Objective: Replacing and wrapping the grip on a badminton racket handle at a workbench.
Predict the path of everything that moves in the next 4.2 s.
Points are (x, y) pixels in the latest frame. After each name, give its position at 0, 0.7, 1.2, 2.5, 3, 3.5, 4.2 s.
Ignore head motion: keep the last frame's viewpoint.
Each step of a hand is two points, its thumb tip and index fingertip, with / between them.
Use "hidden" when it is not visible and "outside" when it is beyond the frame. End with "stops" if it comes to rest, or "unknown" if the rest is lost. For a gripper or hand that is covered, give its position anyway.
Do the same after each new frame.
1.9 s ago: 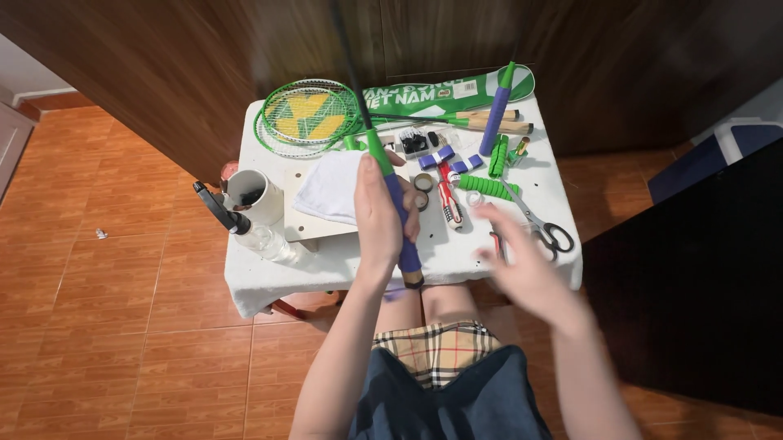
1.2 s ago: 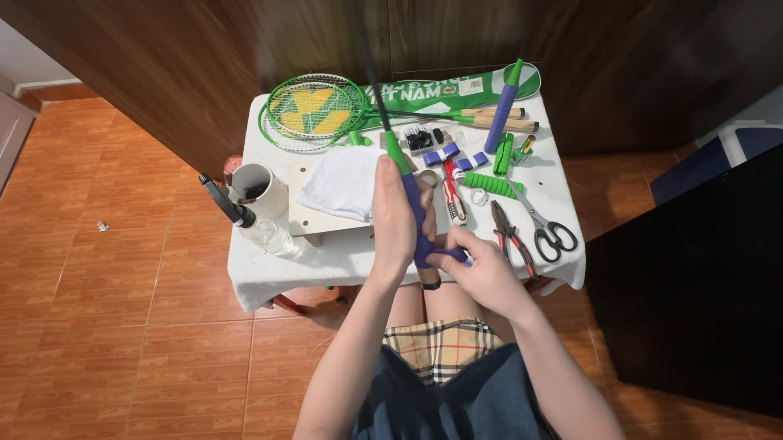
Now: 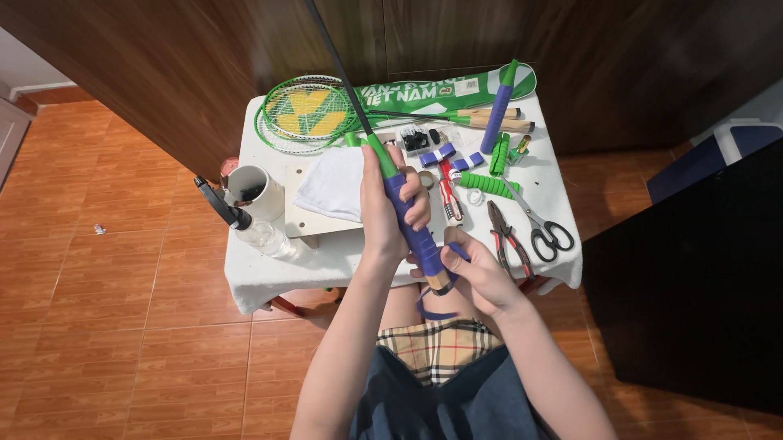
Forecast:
green badminton racket with purple handle: (382, 156) (375, 151) (395, 157) (378, 164) (345, 152) (362, 149) (353, 150)
purple grip tape strip: (450, 259) (455, 259) (441, 284) (440, 280) (449, 254) (455, 258) (450, 253)
left hand: (360, 149)/(398, 166) (374, 161)/(402, 173) (375, 160)/(415, 176) (365, 158)/(401, 187) (353, 151)/(379, 167) (362, 148)/(388, 168) (367, 149)/(377, 156)

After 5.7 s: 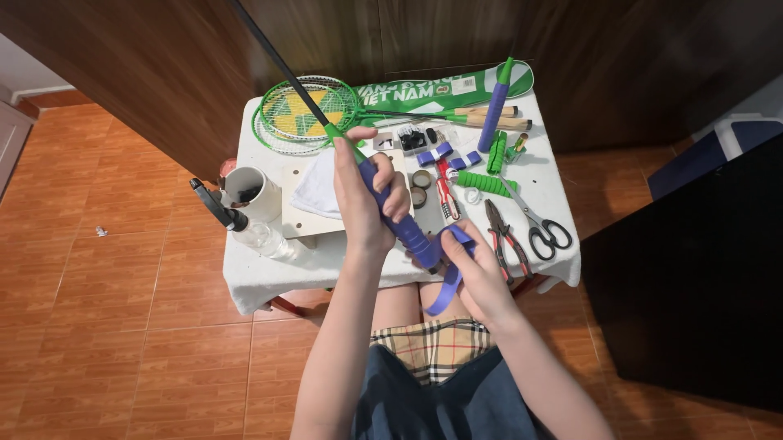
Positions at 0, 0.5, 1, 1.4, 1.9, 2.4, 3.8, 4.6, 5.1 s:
green badminton racket with purple handle: (341, 142) (355, 140) (357, 133) (370, 135) (342, 147) (346, 136) (375, 125) (358, 125) (373, 125)
left hand: (334, 145)/(370, 137) (352, 148)/(388, 140) (366, 143)/(391, 154) (375, 148)/(403, 152) (357, 150)/(374, 159) (359, 151)/(387, 151) (390, 166)/(420, 161) (370, 149)/(397, 162) (390, 142)/(417, 138)
right hand: (447, 234)/(440, 239) (442, 243)/(444, 245) (450, 237)/(441, 240) (443, 243)/(438, 239) (452, 237)/(442, 230) (443, 241)/(436, 237) (451, 235)/(443, 241) (446, 242)/(452, 247) (438, 249)/(445, 246)

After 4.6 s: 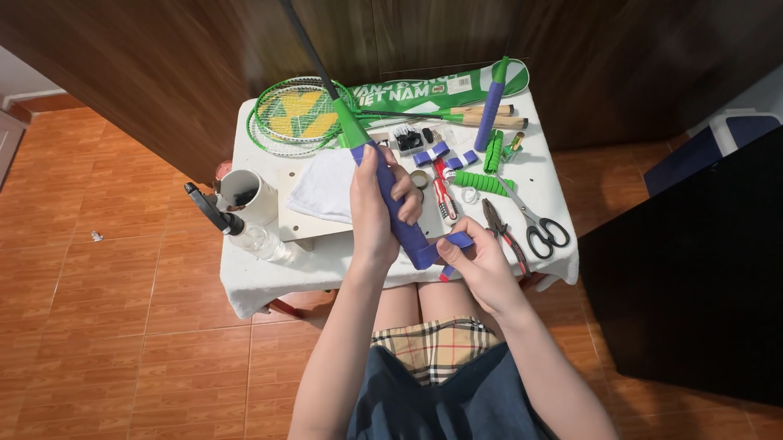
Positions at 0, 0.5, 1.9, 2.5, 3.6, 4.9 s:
green badminton racket with purple handle: (351, 127) (366, 126) (333, 140) (334, 132) (360, 122) (357, 126)
purple grip tape strip: (451, 242) (449, 246) (441, 258) (447, 241) (432, 243) (439, 240)
left hand: (364, 151)/(391, 163) (383, 143)/(411, 138) (359, 138)/(365, 146) (345, 134)/(365, 149) (376, 142)/(391, 144) (364, 168)/(395, 130)
right hand: (442, 241)/(449, 246) (435, 249)/(441, 246) (423, 259)/(435, 254) (442, 239)/(452, 248) (443, 229)/(443, 239) (433, 261)/(437, 227)

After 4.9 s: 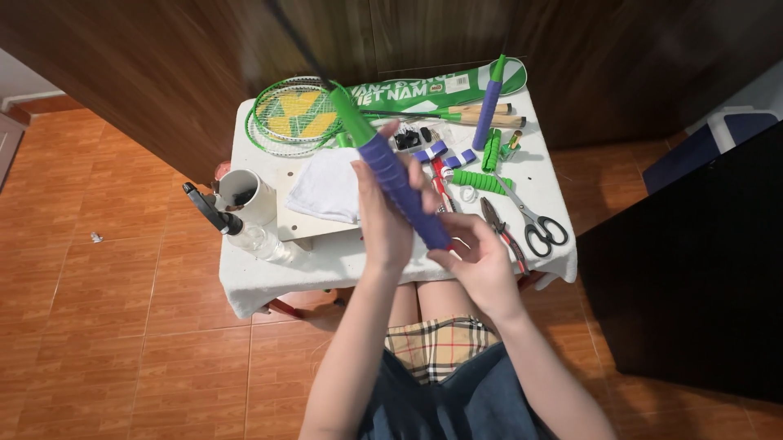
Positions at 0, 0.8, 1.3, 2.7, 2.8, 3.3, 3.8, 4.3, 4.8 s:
green badminton racket with purple handle: (354, 122) (330, 134) (329, 136) (343, 162) (338, 157) (336, 179) (399, 155) (398, 143) (404, 139)
purple grip tape strip: (437, 238) (432, 230) (435, 235) (434, 236) (437, 237) (434, 249) (415, 290) (405, 277) (405, 274)
left hand: (361, 166)/(392, 126) (345, 163)/(375, 146) (343, 166)/(373, 147) (361, 188)/(385, 169) (359, 186)/(384, 168) (356, 204)/(378, 182) (387, 193)/(419, 185) (381, 278)/(413, 253) (415, 293)/(415, 257)
right hand: (431, 258)/(435, 224) (443, 245)/(447, 235) (443, 248)/(446, 247) (447, 241)/(433, 224) (453, 240)/(435, 222) (458, 246)/(435, 241) (418, 150)/(388, 121) (404, 119)/(375, 115) (411, 117)/(380, 108)

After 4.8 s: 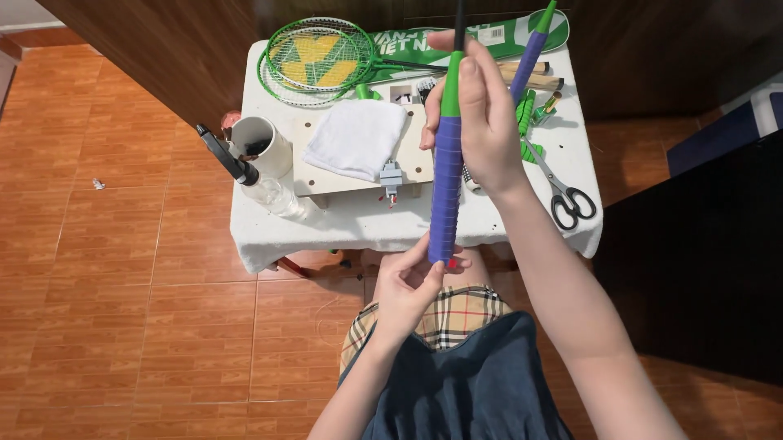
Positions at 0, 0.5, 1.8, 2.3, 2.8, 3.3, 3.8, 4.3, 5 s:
green badminton racket with purple handle: (453, 93) (461, 91) (473, 63) (473, 65) (467, 72) (452, 102) (450, 130) (431, 143) (453, 144)
purple grip tape strip: (442, 242) (446, 245) (454, 219) (462, 216) (465, 213) (449, 216) (448, 238) (451, 280) (452, 294)
left hand: (445, 263)/(447, 226) (448, 271)/(450, 228) (465, 235)/(456, 200) (466, 233)/(473, 215) (473, 227)/(475, 219) (451, 232)/(439, 207) (450, 256)/(445, 236) (452, 295)/(458, 284) (449, 309)/(456, 293)
right hand: (472, 63)/(432, 52) (484, 62)/(442, 52) (503, 30)/(458, 23) (497, 37)/(458, 24) (486, 46)/(453, 33) (462, 86)/(440, 70) (459, 154)/(444, 135) (434, 236)/(432, 235) (455, 227)/(431, 238)

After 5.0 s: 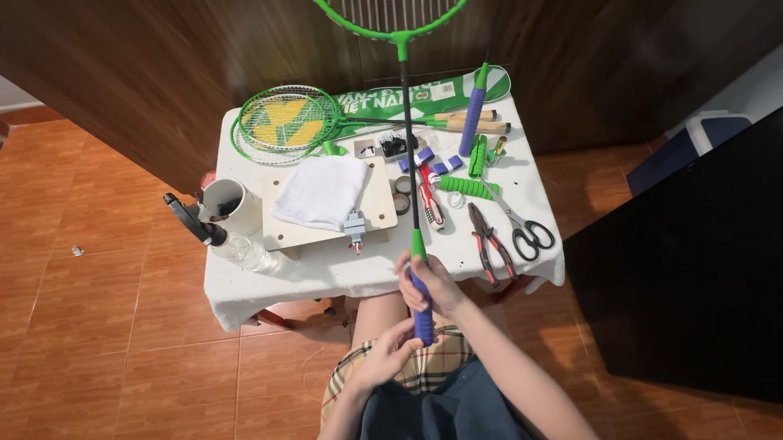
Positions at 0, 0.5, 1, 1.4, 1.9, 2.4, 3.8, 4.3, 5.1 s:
green badminton racket with purple handle: (412, 183) (426, 186) (396, 180) (414, 183) (389, 196) (406, 199) outside (462, 2) (468, 13)
purple grip tape strip: (423, 325) (432, 323) (435, 299) (442, 312) (434, 327) (436, 343) (434, 131) (445, 120) (443, 136)
left hand: (424, 341)/(432, 325) (377, 274)/(382, 242) (403, 195)/(417, 208) (423, 209)/(435, 225) (405, 229)/(419, 242) (416, 237)/(440, 233) (448, 4)/outside (464, 17)/outside (468, 28)/(474, 9)
right hand: (417, 260)/(397, 271) (405, 258)/(417, 263) (415, 303)/(417, 283) (421, 313)/(425, 313) (411, 333)/(423, 336) (418, 319)/(422, 290) (507, 39)/(513, 27) (504, 42)/(506, 33) (485, 59)/(504, 28)

